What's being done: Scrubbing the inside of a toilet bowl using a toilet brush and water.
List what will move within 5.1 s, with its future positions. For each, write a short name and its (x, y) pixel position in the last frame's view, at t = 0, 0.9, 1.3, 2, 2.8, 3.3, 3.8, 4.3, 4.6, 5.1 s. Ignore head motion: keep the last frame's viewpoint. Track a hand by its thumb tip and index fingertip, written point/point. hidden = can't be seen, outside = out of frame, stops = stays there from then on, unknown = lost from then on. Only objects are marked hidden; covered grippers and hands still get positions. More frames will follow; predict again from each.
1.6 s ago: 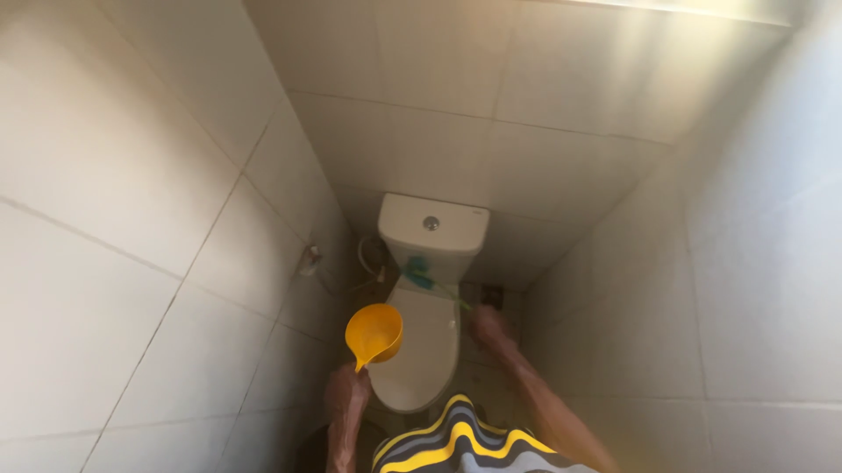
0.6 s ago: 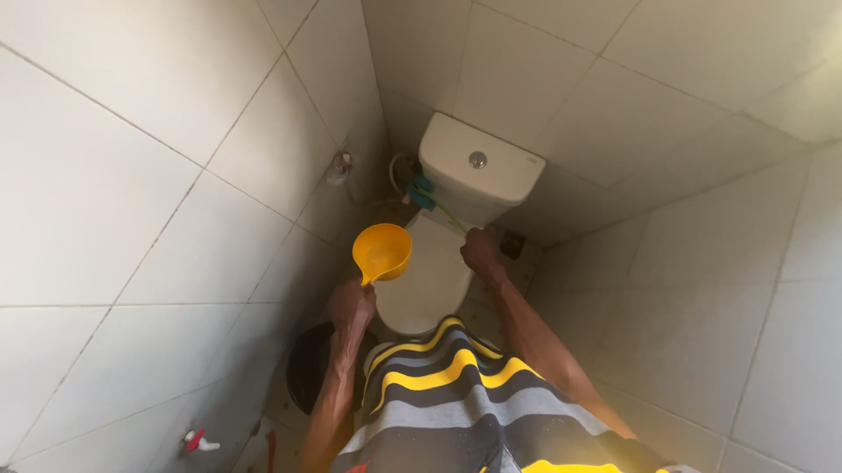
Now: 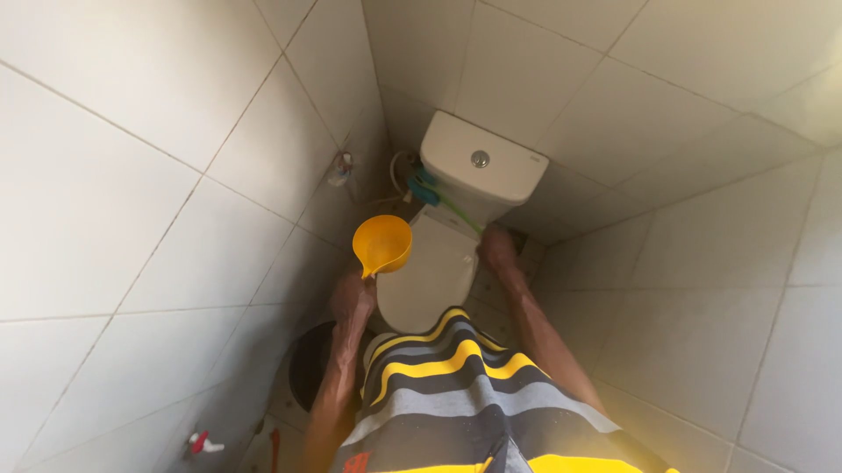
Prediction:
orange plastic water dipper: (382, 246) (380, 236) (378, 238) (375, 238) (380, 241) (385, 236) (376, 240) (380, 238) (375, 235) (362, 244)
green toilet brush with teal bristles: (443, 201) (501, 229) (495, 236) (499, 221) (477, 214) (484, 215) (505, 221) (506, 220) (522, 221) (501, 213)
left hand: (373, 275)/(368, 280) (373, 267)/(366, 271) (369, 271)/(362, 277) (367, 274)/(362, 277) (368, 277)/(365, 275) (372, 272)/(369, 271) (366, 274)/(359, 276) (367, 272)/(365, 273) (366, 271)/(362, 270) (355, 283)/(350, 283)
right hand: (481, 246)/(484, 243) (546, 269)/(549, 269) (511, 247)/(511, 240) (501, 249)/(505, 247) (520, 244)/(522, 243) (521, 236)/(524, 239) (553, 242)/(556, 245) (556, 235)/(559, 240) (555, 234)/(558, 238) (519, 208)/(521, 205)

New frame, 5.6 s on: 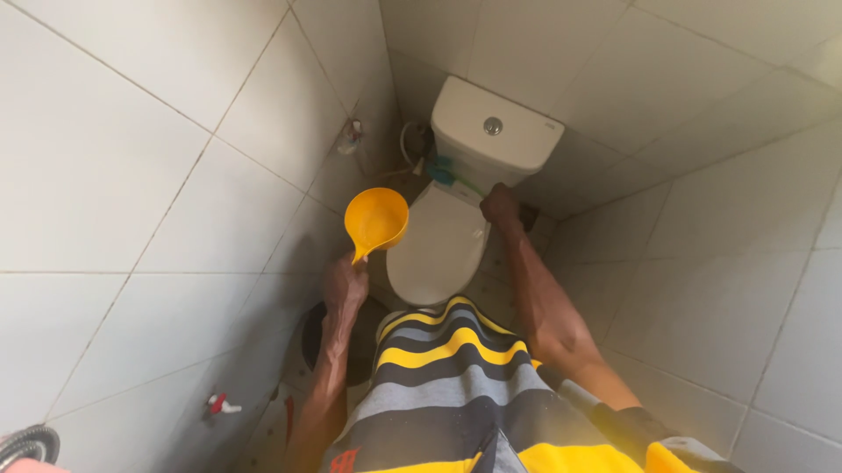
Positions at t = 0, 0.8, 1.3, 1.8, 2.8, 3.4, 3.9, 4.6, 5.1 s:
green toilet brush with teal bristles: (457, 180) (473, 196) (442, 191) (455, 191) (465, 197) (488, 208) (489, 212) (494, 211) (471, 204)
right hand: (512, 209)/(512, 198) (516, 230)/(519, 231) (490, 229)/(492, 233) (499, 232)/(504, 237) (505, 244)/(508, 250) (521, 248)/(522, 250) (511, 239)/(516, 245) (524, 244)/(527, 250) (509, 237)/(516, 244)

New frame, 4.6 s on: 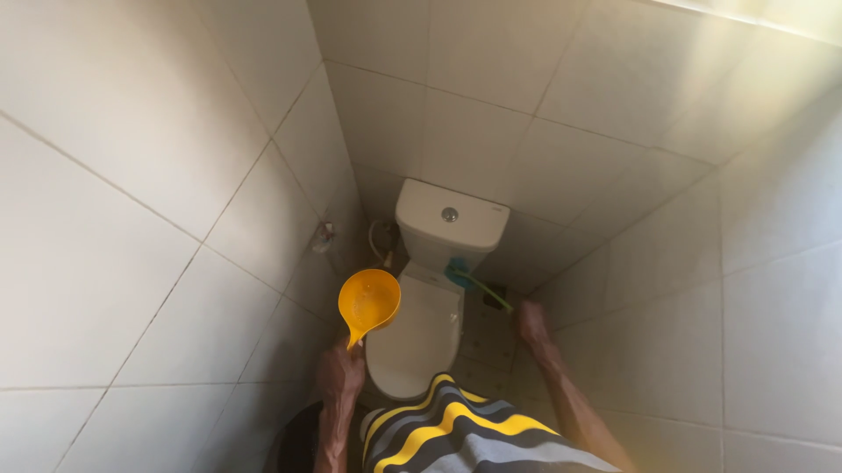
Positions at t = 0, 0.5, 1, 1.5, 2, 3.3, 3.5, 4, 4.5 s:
orange plastic water dipper: (368, 301) (364, 305) (356, 308) (352, 307) (354, 299) (369, 296) (375, 297) (384, 294) (386, 293)
green toilet brush with teal bristles: (474, 281) (451, 276) (435, 265) (429, 255) (476, 254) (446, 240) (428, 221) (432, 210) (460, 242)
right hand: (508, 308)/(511, 313) (492, 302)/(499, 308) (481, 298)/(486, 304) (476, 298)/(481, 303) (520, 309)/(519, 318) (486, 296)/(487, 294) (468, 272)/(471, 277) (466, 263)/(467, 256) (487, 292)/(488, 284)

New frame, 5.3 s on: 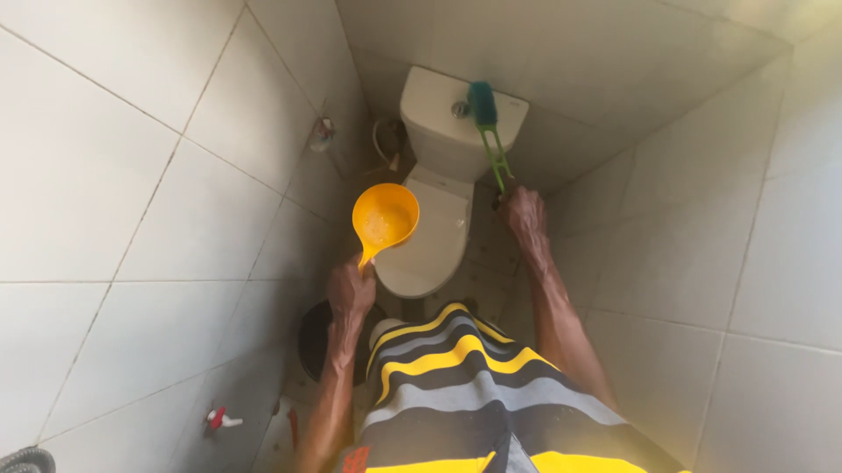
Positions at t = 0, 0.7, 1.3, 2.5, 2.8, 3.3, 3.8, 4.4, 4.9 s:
orange plastic water dipper: (385, 218) (393, 216) (387, 209) (372, 229) (362, 232) (372, 227) (369, 218) (356, 223) (366, 216)
green toilet brush with teal bristles: (489, 131) (492, 157) (492, 180) (434, 157) (474, 170) (425, 148) (434, 149) (439, 163) (430, 157)
left hand: (372, 262)/(367, 261) (379, 259)/(373, 253) (373, 255)/(370, 250) (363, 277)/(357, 272) (358, 280)/(353, 278) (358, 270)/(354, 267) (353, 262)/(351, 260) (341, 270)/(336, 264) (347, 260)/(342, 254)
right hand: (504, 204)/(511, 210) (507, 222)/(511, 221) (522, 245)/(526, 224) (481, 209)/(480, 198) (507, 232)/(505, 215) (457, 199)/(457, 187) (467, 203)/(471, 198) (456, 224)/(461, 216) (447, 212)/(450, 210)

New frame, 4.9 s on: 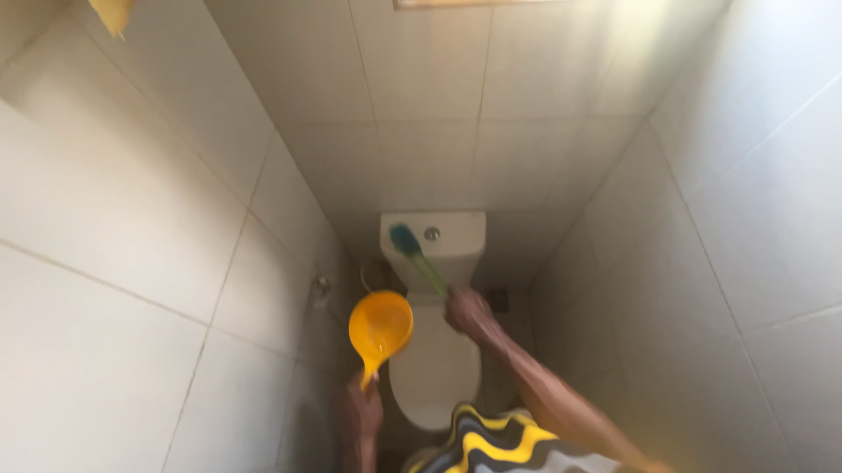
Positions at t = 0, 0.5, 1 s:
green toilet brush with teal bristles: (418, 259) (410, 241) (410, 244)
right hand: (449, 300)/(451, 298) (439, 284)/(442, 282) (437, 281)/(440, 285)

